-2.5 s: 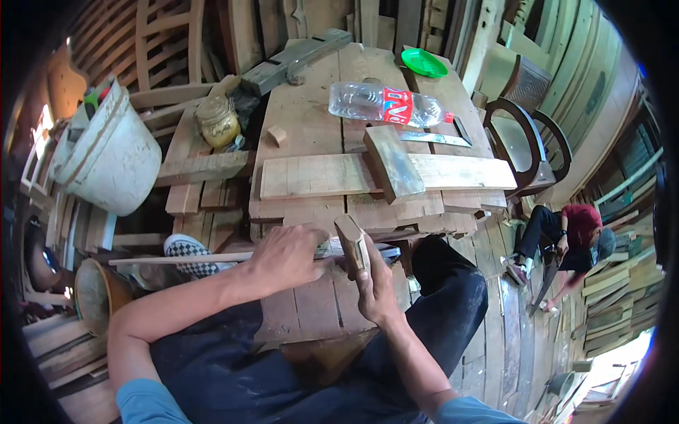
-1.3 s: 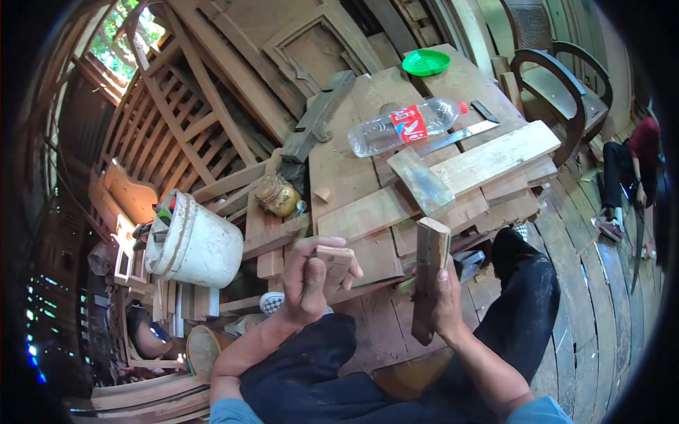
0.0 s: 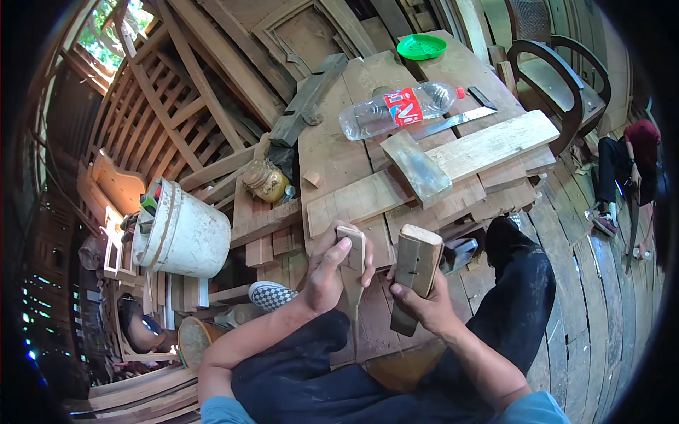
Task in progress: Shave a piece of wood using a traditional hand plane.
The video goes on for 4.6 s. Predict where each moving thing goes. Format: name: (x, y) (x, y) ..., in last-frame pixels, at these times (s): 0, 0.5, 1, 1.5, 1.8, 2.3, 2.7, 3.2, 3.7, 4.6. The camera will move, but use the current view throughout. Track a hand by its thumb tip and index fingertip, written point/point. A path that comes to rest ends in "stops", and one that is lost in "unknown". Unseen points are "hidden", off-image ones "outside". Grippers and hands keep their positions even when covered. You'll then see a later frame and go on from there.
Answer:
thin tapered wooden strip: (353, 278) (360, 272) (356, 278) (390, 288) (389, 286) (368, 301) (371, 302) (368, 300) (365, 299) hidden
wooden sanding block: (414, 276) (395, 282) (412, 273) (428, 250) (433, 247) (427, 250) stops
left hand: (342, 237)/(361, 240) (352, 235)/(346, 219) (347, 239)/(360, 232) (399, 270)/(405, 258) (406, 288)/(403, 257) (387, 262)/(404, 260) (389, 260)/(392, 287) (388, 265)/(394, 275) (391, 265)/(394, 270) unknown
right hand: (393, 289)/(397, 267) (376, 296)/(384, 262) (401, 273)/(410, 254) (422, 252)/(438, 213) (428, 255)/(439, 213) (422, 253)/(432, 215) (422, 252)/(431, 220) (420, 254)/(430, 222) (419, 256)/(428, 226) (424, 254)/(437, 218)

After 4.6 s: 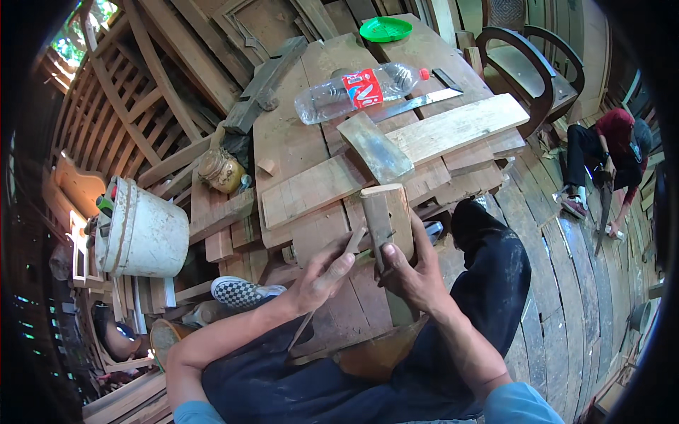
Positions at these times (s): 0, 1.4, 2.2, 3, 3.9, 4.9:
thin tapered wooden strip: hidden (328, 277) (327, 283) (327, 247) (294, 161) (298, 187)
wooden sanding block: (390, 240) (384, 237) (378, 237) (401, 257) (421, 249) (425, 231)
right hand: (386, 242)/(397, 203) (382, 244)/(391, 205) (373, 257)/(381, 213) (410, 217)/(390, 229) (436, 203)/(409, 228) (420, 229)/(430, 195)

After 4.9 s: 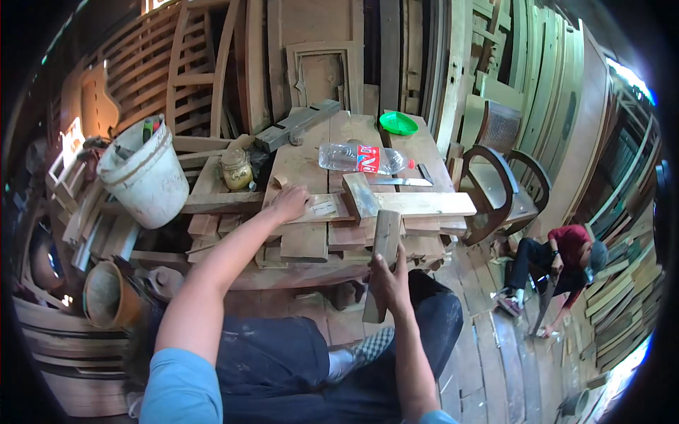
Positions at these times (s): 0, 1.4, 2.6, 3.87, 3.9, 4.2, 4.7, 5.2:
thin tapered wooden strip: (297, 208) (278, 252) (271, 213) (288, 203) stops
wooden sanding block: (382, 263) (337, 227) (335, 233) (371, 226) (372, 226) (354, 228) (358, 220) (368, 220)
left hand: (312, 205)/(305, 205) (263, 270)/(266, 266) (310, 193)/(306, 186) (321, 185)/(320, 188) (323, 185)/(320, 187) (317, 187)/(319, 188) (319, 183)/(319, 179) (313, 184)/(313, 177)
right hand: (380, 258)/(392, 241) (330, 228)/(338, 199) (327, 238)/(343, 214) (365, 241)/(375, 225) (368, 240)/(375, 220) (358, 254)/(355, 216) (357, 244)/(356, 241) (361, 240)/(369, 211)

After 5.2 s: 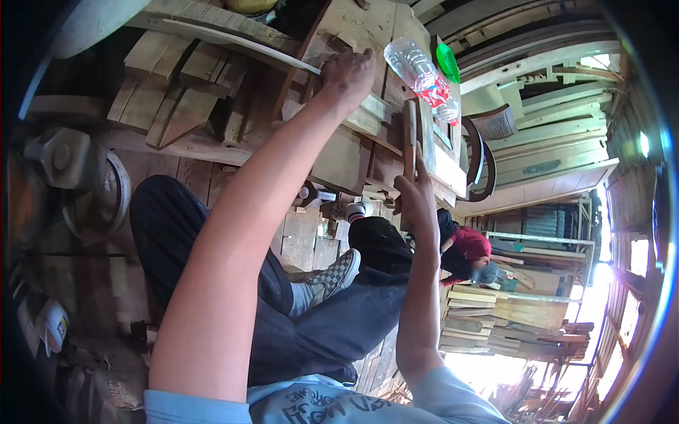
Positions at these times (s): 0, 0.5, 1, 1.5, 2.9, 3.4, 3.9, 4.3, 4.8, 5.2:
thin tapered wooden strip: (303, 66) (317, 65) (317, 70) (302, 72) (294, 73) (294, 73) (298, 69) (292, 74) (296, 67) (288, 71)
wooden sanding block: (410, 161) (404, 154) (401, 145) (390, 153) (375, 154) (381, 142) (393, 131) (373, 146) (396, 124) (384, 134)
left hand: (364, 68)/(364, 57) (370, 68)/(368, 71) (370, 62)/(369, 61) (364, 66)/(359, 66) (362, 77)/(358, 80) stops
right hand: (394, 180)/(410, 148) (394, 173)/(398, 159) (393, 159)/(406, 154) (388, 148)/(389, 150) (374, 151)/(396, 132) (369, 146)/(399, 125) (378, 137)/(399, 126) (365, 149)/(389, 131) (379, 135)/(398, 126) (372, 145)/(396, 130)

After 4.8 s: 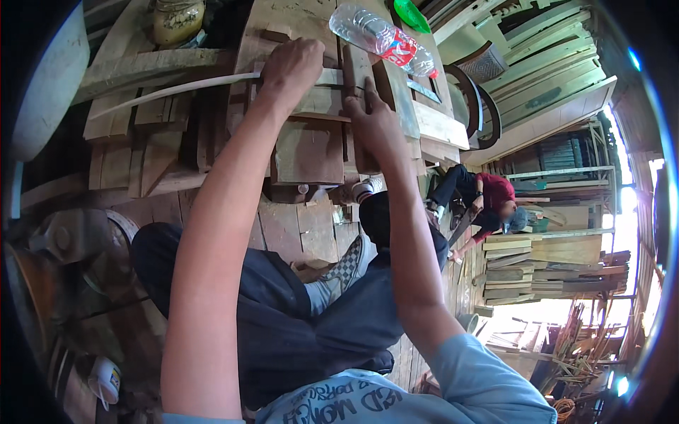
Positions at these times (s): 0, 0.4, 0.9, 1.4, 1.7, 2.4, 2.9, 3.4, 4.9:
thin tapered wooden strip: (242, 76) (236, 83) (243, 76) (242, 80) (241, 82) (247, 78) (239, 83) (241, 81) (223, 80)
wooden sanding block: (361, 98) (349, 112) (366, 108) (343, 138) (342, 143) (352, 133) (347, 124) (368, 154) (334, 106)
left hand: (308, 58)/(308, 63) (305, 58)/(306, 62) (312, 58)/(312, 62) (313, 60)/(317, 63) (314, 61)/(315, 65) (315, 57)/(312, 63) (310, 60)/(309, 66) (307, 60)/(304, 65) (292, 61)/(287, 63)
right hand: (344, 115)/(365, 98) (339, 128)/(362, 103) (350, 110)/(371, 96) (336, 141)/(359, 112) (336, 145)/(358, 115) (344, 143)/(368, 114) (334, 138)/(361, 113) (360, 172)/(378, 140) (322, 141)/(331, 128)

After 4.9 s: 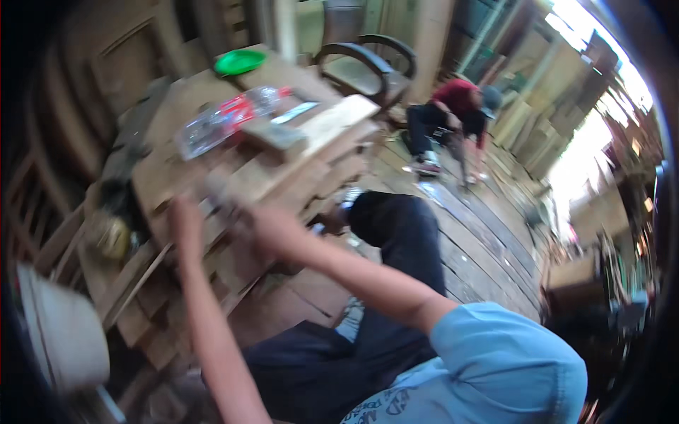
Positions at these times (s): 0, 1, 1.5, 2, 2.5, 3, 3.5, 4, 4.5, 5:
thin tapered wooden strip: (164, 252) (161, 221) (159, 218) (158, 215) (150, 224) (160, 227) (172, 217) (164, 218) (166, 228) (148, 260)
wooden sanding block: (231, 207) (213, 206) (204, 229) (214, 203) (203, 220) (211, 212) (218, 201) (216, 203) (218, 226) (230, 215)
left hand: (187, 199)/(188, 201) (148, 212)/(148, 206) (152, 212)/(150, 205) (150, 209)/(148, 200) (155, 204)/(153, 199) (155, 210)/(153, 207) (166, 194)/(164, 185) (164, 197)/(158, 197) (165, 199)/(156, 202) (179, 186)/(171, 202)
right hand: (245, 237)/(246, 219) (221, 234)/(214, 203) (212, 245)/(211, 238) (218, 229)/(212, 213) (206, 244)/(211, 215) (218, 235)/(209, 202) (224, 236)/(218, 206) (223, 231)/(214, 195) (227, 248)/(219, 208) (244, 238)/(234, 205)

